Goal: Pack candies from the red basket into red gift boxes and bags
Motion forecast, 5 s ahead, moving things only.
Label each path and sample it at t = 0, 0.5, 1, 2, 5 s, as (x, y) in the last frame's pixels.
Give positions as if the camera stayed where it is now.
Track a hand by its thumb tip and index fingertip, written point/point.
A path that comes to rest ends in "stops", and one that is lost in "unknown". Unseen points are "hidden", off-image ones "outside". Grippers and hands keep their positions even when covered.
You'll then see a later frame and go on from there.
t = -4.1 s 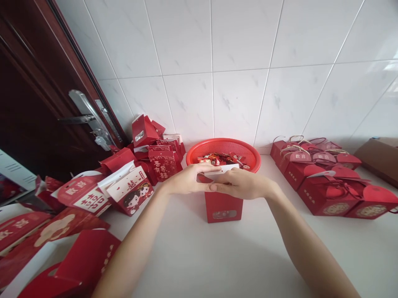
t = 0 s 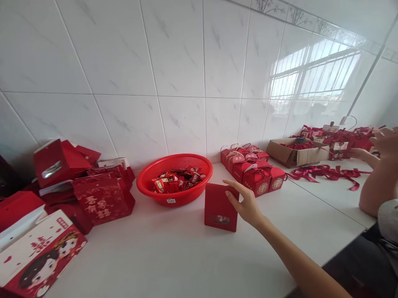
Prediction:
red gift bag with window: (221, 208) (221, 206) (222, 212) (218, 225) (273, 164)
right hand: (227, 191)/(221, 185) (224, 190)/(222, 191) (225, 196)/(223, 198) (218, 206)/(216, 207) unknown

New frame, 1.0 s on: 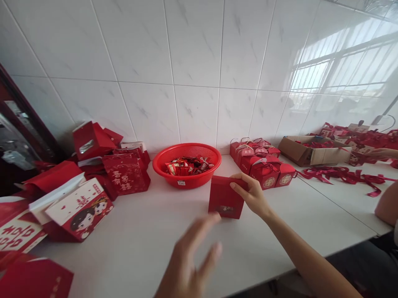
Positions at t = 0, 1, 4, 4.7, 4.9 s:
red gift bag with window: (226, 198) (222, 208) (283, 159) stops
red gift box with white-lined flaps: (37, 280) (37, 280) hidden (181, 208) (180, 207)
left hand: (212, 231)/(212, 203) (212, 187)/(211, 185) unknown
right hand: (231, 182)/(229, 184) (224, 190)/(221, 191) unknown

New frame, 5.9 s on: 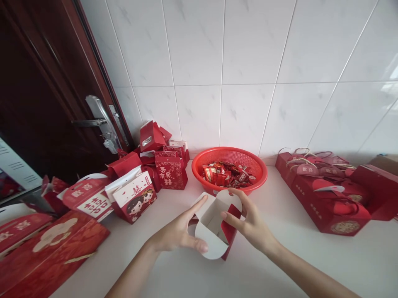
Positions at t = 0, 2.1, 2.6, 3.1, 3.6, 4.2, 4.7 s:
red gift box with white-lined flaps: (218, 228) (225, 219) stops
left hand: (208, 251)/(205, 196) (233, 188)/(235, 187) (227, 171)/(229, 166) (224, 168)/(230, 158) (224, 164)/(227, 152) (226, 159)/(228, 160) (228, 166)/(232, 165)

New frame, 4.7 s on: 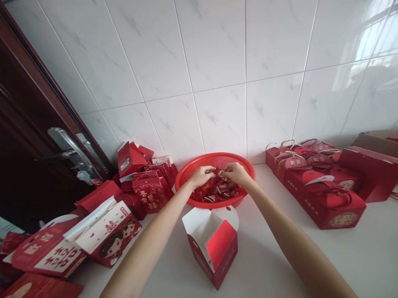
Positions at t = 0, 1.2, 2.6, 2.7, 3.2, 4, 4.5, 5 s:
handful of red wrapped candies: (213, 172) hidden (208, 162) (208, 161) (212, 168) (216, 178) hidden hidden
handful of dark red and white wrapped candies: (223, 174) (233, 162) stops
left hand: (214, 174)/(219, 172) (224, 200)/(224, 186) (214, 170)/(214, 171) (216, 169)/(214, 172) (219, 163)/(205, 174) (218, 187)/(219, 183) (219, 192)/(219, 180) (212, 186)/(218, 178)
right hand: (222, 173)/(224, 176) (229, 161)/(231, 164) stops

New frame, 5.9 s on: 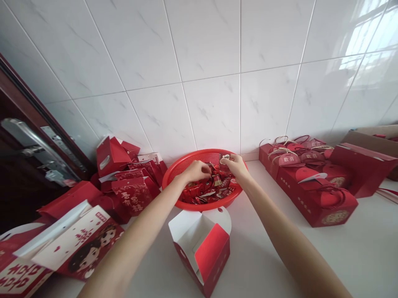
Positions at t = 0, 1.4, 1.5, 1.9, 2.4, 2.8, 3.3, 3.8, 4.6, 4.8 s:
handful of red wrapped candies: (206, 170) (202, 163) (203, 164) (201, 166) (214, 170) (223, 173) (223, 174) (220, 171) hidden hidden
handful of dark red and white wrapped candies: (225, 158) (228, 155) (228, 156) (229, 155) (236, 152) stops
left hand: (209, 177)/(210, 177) (207, 165)/(208, 160) (208, 166)/(209, 161) (208, 164)/(207, 169) unknown
right hand: (221, 161)/(222, 162) (225, 159)/(224, 157) (224, 159)/(224, 157) (226, 157)/(226, 156) (233, 151)/(235, 152) stops

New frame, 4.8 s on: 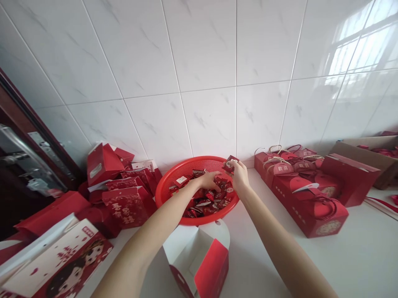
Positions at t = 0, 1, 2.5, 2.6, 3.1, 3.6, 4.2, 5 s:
handful of red wrapped candies: hidden hidden (209, 170) (208, 170) (208, 172) (215, 172) (210, 160) (213, 161)
handful of dark red and white wrapped candies: (231, 164) (230, 164) (230, 164) (230, 164) (230, 164) (230, 163) (222, 167) (222, 166)
left hand: (219, 192)/(224, 177) (225, 205)/(216, 199) (212, 179)/(206, 178) (209, 178)/(205, 177) (211, 179)/(213, 176) (216, 174)/(211, 176) (217, 161)/(214, 166) (217, 165)/(217, 165)
right hand: (229, 162)/(231, 163) (228, 162)/(231, 162) (228, 162)/(229, 162) (228, 162)/(229, 162) (228, 163)/(229, 162) (227, 163)/(229, 162) (217, 168)/(218, 167) (217, 167)/(218, 168)

